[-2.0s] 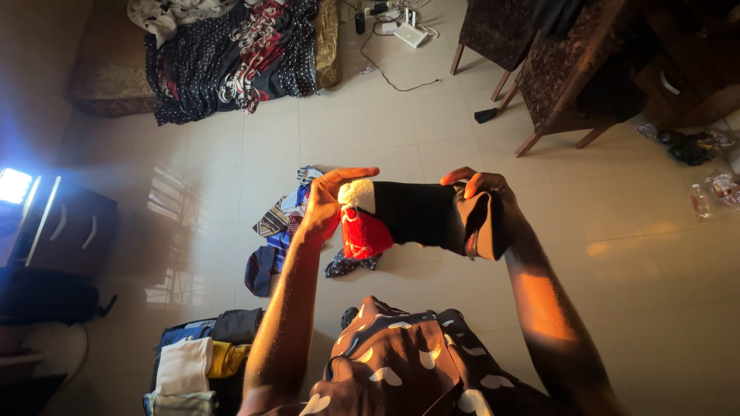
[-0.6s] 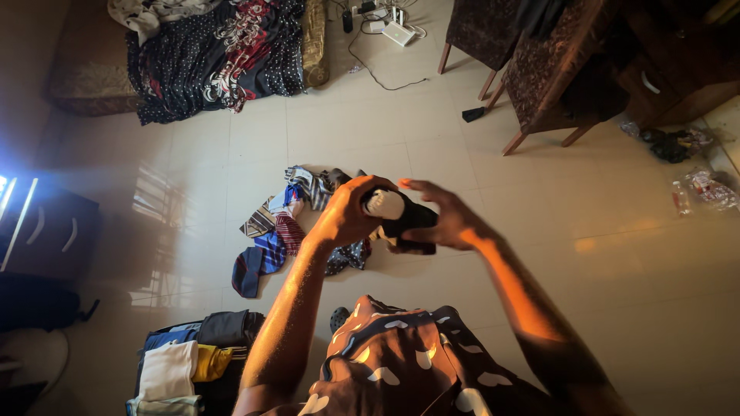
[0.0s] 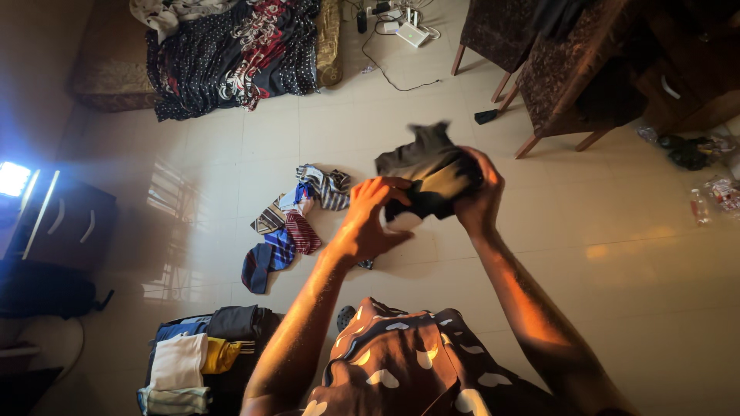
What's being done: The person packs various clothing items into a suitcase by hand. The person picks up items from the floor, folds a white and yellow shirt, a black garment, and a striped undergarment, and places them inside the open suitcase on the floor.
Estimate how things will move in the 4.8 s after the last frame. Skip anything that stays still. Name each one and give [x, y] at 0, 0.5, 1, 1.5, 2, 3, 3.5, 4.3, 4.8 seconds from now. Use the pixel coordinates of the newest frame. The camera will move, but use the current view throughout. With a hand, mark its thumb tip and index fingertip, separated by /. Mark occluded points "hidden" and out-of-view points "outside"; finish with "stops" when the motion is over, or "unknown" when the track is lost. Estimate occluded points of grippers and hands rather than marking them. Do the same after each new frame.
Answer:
black garment with red and white patch: [430, 176] [408, 193] [409, 200] [421, 213] [421, 205] [422, 213] [355, 261] [194, 354] [153, 382]
left hand: [406, 237]/[404, 205] [384, 199]/[408, 198] [390, 217]/[393, 192] [409, 225]/[412, 198] [413, 208]/[408, 185] [403, 208]/[401, 199] [322, 254]/[313, 254] [184, 376]/[194, 358] outside/[172, 402]
right hand: [456, 170]/[459, 150] [440, 189]/[443, 174] [429, 213]/[433, 160] [448, 174]/[465, 143] [469, 196]/[444, 173] [430, 230]/[427, 204] [370, 273]/[352, 247] [195, 342]/[193, 336] [144, 376]/[139, 365]

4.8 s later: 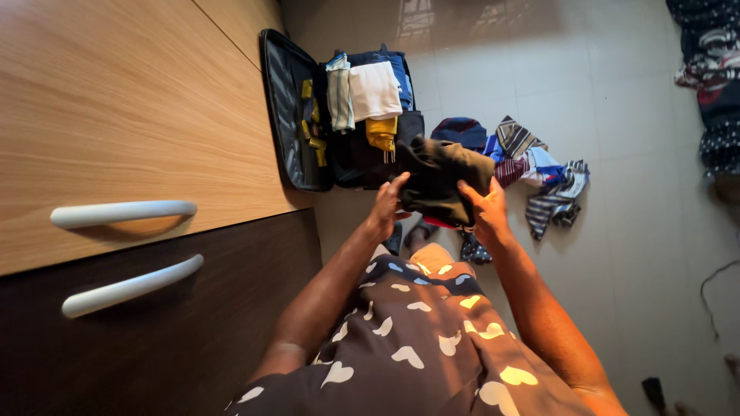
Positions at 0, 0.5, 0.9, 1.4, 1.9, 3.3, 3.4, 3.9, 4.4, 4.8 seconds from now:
black garment with red and white patch: [444, 181] [415, 172] [389, 144] [361, 136] [370, 146] [371, 128] [372, 128] [384, 125] [382, 131] [381, 133]
left hand: [404, 175]/[407, 182] [375, 145]/[408, 151] [357, 147]/[374, 141] [326, 122]/[358, 124] [339, 140]/[348, 137] [366, 142]/[356, 107] [367, 142]/[357, 107] [379, 143]/[379, 115] [393, 139]/[406, 119] [395, 134]/[401, 118]
right hand: [461, 183]/[467, 169] [424, 162]/[419, 153] [423, 107]/[400, 122] [373, 137]/[374, 125] [395, 131]/[387, 120] [375, 124]/[378, 102] [376, 124]/[379, 102] [398, 119]/[412, 104] [408, 124]/[415, 120] [403, 116]/[412, 108]

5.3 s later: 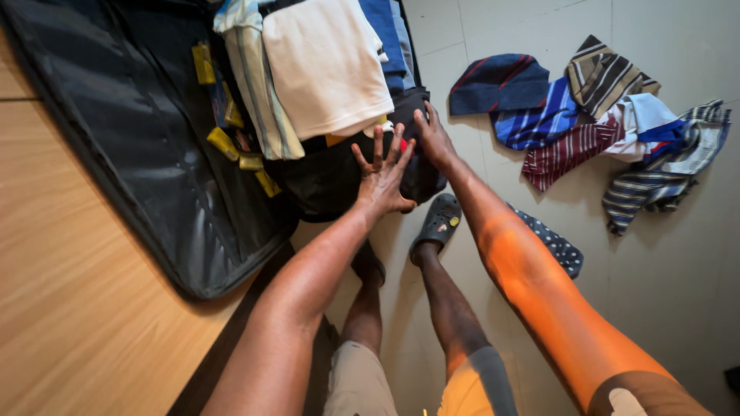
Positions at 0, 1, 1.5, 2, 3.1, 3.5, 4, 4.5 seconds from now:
grey striped boxer shorts: [666, 171] [666, 171] [666, 171] [666, 171] [666, 171] outside outside outside
left hand: [410, 209]/[412, 142] [409, 235]/[429, 201] [507, 361]/[547, 320] outside/[710, 400] outside outside outside outside
right hand: [418, 114]/[429, 101] [431, 216]/[460, 184] [525, 335]/[570, 316] outside outside outside outside unknown

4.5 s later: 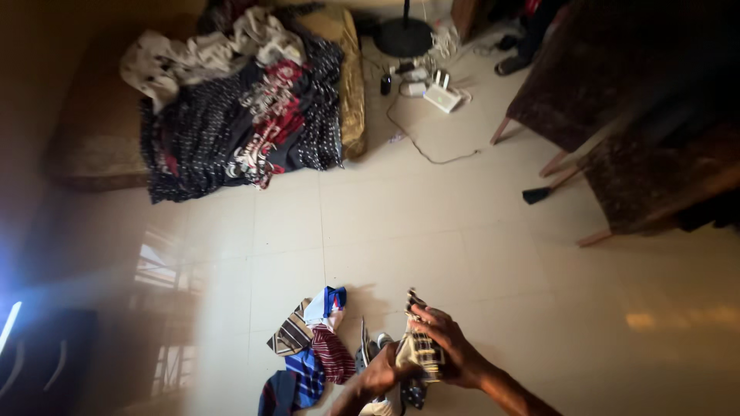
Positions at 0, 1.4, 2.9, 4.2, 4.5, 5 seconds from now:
grey striped boxer shorts: [414, 352] outside outside outside outside outside
left hand: [415, 368]/[418, 356] outside outside outside outside outside
right hand: [422, 345]/[420, 321] outside outside outside outside outside

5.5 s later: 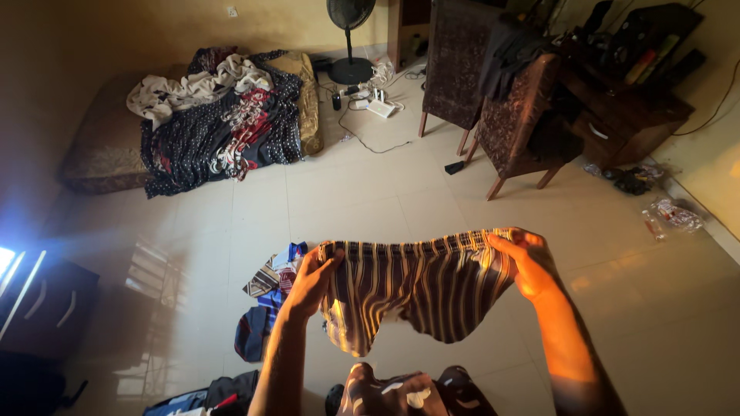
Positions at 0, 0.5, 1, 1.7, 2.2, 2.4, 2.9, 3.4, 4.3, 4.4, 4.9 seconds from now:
grey striped boxer shorts: [414, 283] [406, 269] [391, 282] [409, 315] [423, 283] [422, 271] [401, 304] [389, 280] [397, 286] [402, 285] [406, 280]
left hand: [339, 254]/[346, 252] [339, 244]/[345, 253] [396, 277]/[395, 251] [363, 275]/[384, 273] [369, 288]/[382, 269] [388, 305]/[397, 283] [351, 282]/[360, 281] [351, 269]/[353, 263] [324, 258]/[359, 258] [325, 259]/[365, 260] [365, 273]/[367, 261]
right hand: [495, 239]/[495, 232] [463, 233]/[460, 230] [409, 266]/[386, 259] [431, 307]/[435, 284] [448, 258]/[446, 241] [466, 231]/[456, 220] [439, 295]/[430, 284] [462, 269]/[463, 278] [486, 253]/[467, 235] [486, 250]/[467, 233] [472, 247]/[435, 265]

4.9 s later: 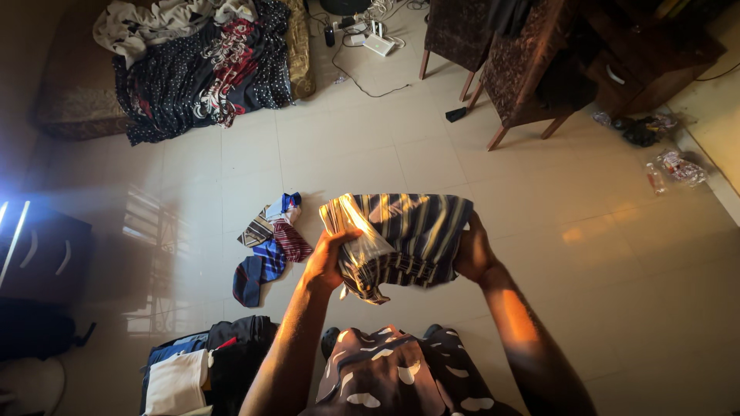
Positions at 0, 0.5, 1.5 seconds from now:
grey striped boxer shorts: [399, 240] [400, 245] [468, 248]
left hand: [357, 235]/[359, 221] [360, 246]/[365, 236] [391, 222]/[403, 208]
right hand: [469, 207]/[430, 224] [440, 250]/[429, 230] [535, 248]/[532, 228]

